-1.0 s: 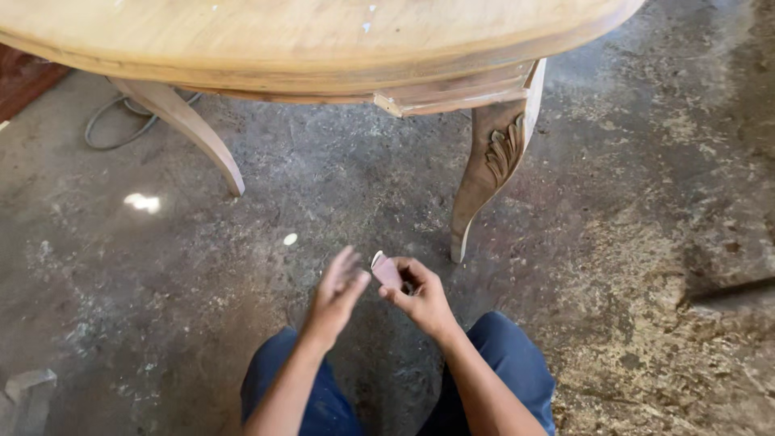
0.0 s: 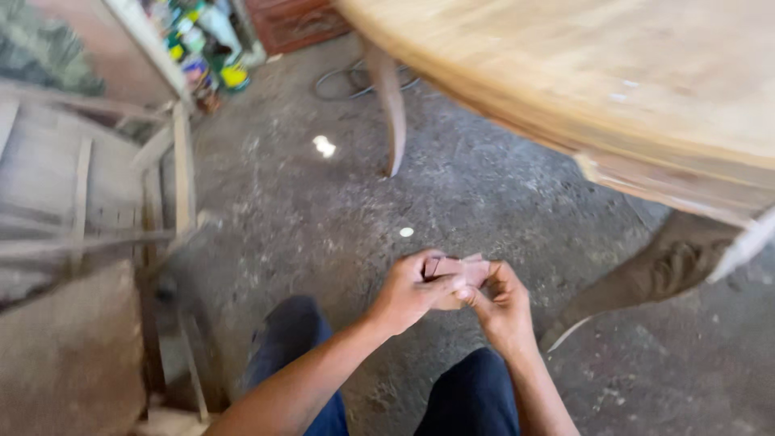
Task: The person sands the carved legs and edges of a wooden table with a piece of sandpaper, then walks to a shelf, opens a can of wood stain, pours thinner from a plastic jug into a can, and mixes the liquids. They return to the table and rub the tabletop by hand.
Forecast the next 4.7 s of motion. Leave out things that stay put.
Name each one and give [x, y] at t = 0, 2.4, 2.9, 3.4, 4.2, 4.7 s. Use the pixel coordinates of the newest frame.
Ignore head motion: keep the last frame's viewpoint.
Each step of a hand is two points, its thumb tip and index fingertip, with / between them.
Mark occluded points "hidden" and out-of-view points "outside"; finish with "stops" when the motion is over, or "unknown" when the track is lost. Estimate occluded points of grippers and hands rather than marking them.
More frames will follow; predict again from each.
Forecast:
piece of reddish-brown sandpaper: [457, 277] [382, 31] [382, 63] [399, 127] [415, 246] [428, 288]
left hand: [447, 278]/[449, 263] [385, 33]/[375, 8] [382, 60]/[388, 53] [402, 132]/[410, 120] [402, 214]/[425, 204] [433, 263]/[445, 263]

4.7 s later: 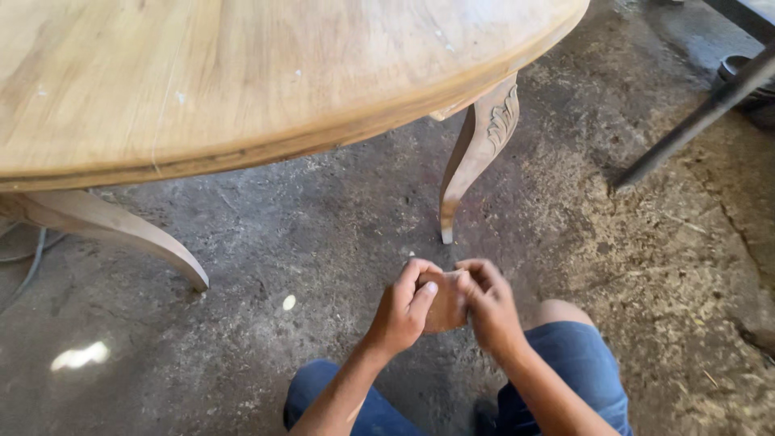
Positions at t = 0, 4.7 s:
piece of reddish-brown sandpaper: [443, 300] [500, 118]
left hand: [428, 281]/[433, 269] [392, 24]/outside
right hand: [457, 281]/[454, 273] [488, 123]/[494, 93]

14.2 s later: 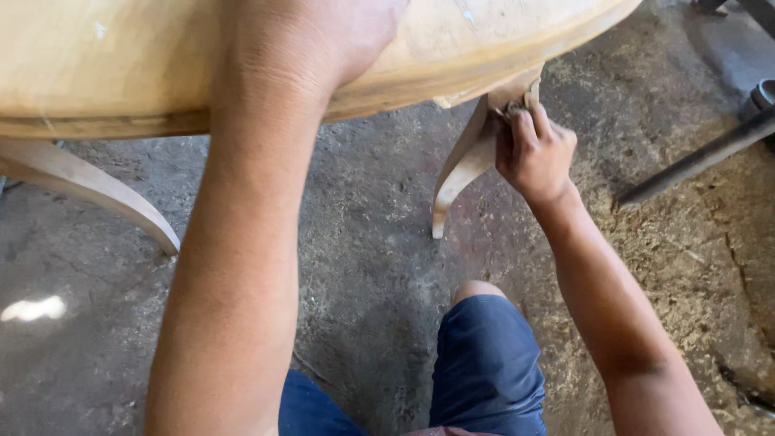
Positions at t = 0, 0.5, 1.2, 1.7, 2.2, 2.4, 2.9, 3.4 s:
piece of reddish-brown sandpaper: [516, 111] [535, 129] [443, 294] [438, 299] [479, 93] [455, 147] [475, 121] hidden
right hand: [507, 124]/[517, 125] [524, 129]/[543, 139] [436, 304]/[453, 280] [444, 297]/[452, 273] outside outside [479, 21]/outside [439, 97]/[443, 75]

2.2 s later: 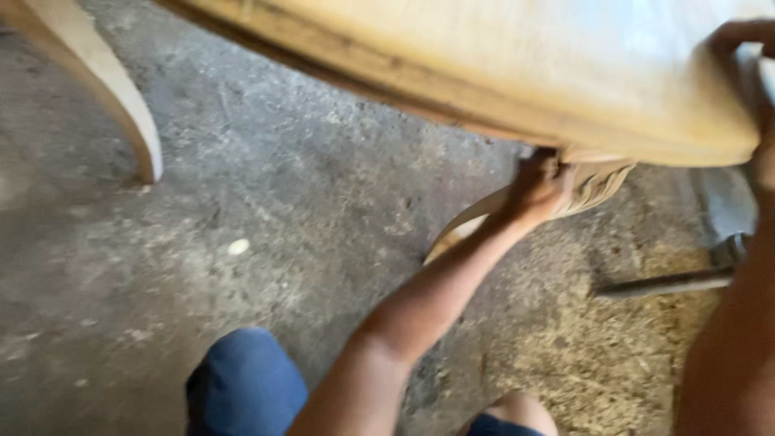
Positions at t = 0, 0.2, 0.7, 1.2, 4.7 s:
piece of reddish-brown sandpaper: [544, 159] [500, 198] [526, 181] hidden [357, 319]
left hand: [554, 168]/[553, 159] [536, 187]/[542, 179] [548, 190]/[552, 182] [546, 187]/[559, 172] [342, 312]/[337, 315]
right hand: [720, 78]/[718, 47] [738, 57]/[709, 44] [628, 107]/[625, 83] [531, 153]/[538, 132] [517, 259]/[524, 227]

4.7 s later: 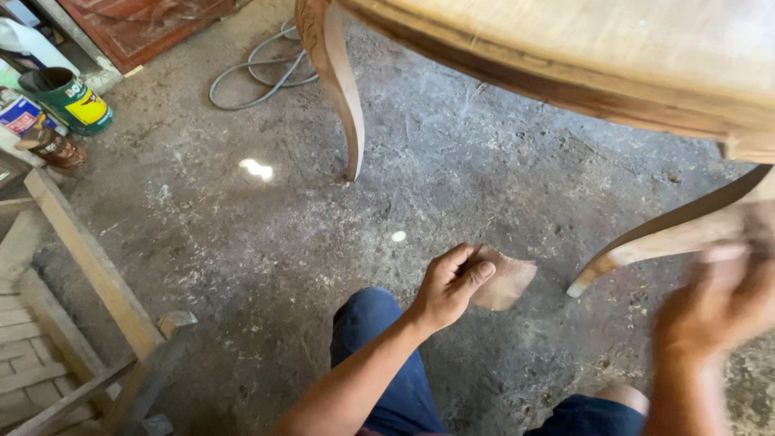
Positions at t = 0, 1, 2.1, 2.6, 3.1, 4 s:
piece of reddish-brown sandpaper: [500, 279] [590, 211] [663, 243] [644, 243] [650, 245] [677, 238]
left hand: [489, 267]/[483, 273] [591, 210]/[611, 198] [671, 261]/[664, 233] [658, 249]/[657, 222] [679, 251]/[682, 234] [729, 233]/[737, 206]
right hand: [674, 237]/[692, 219] outside unknown

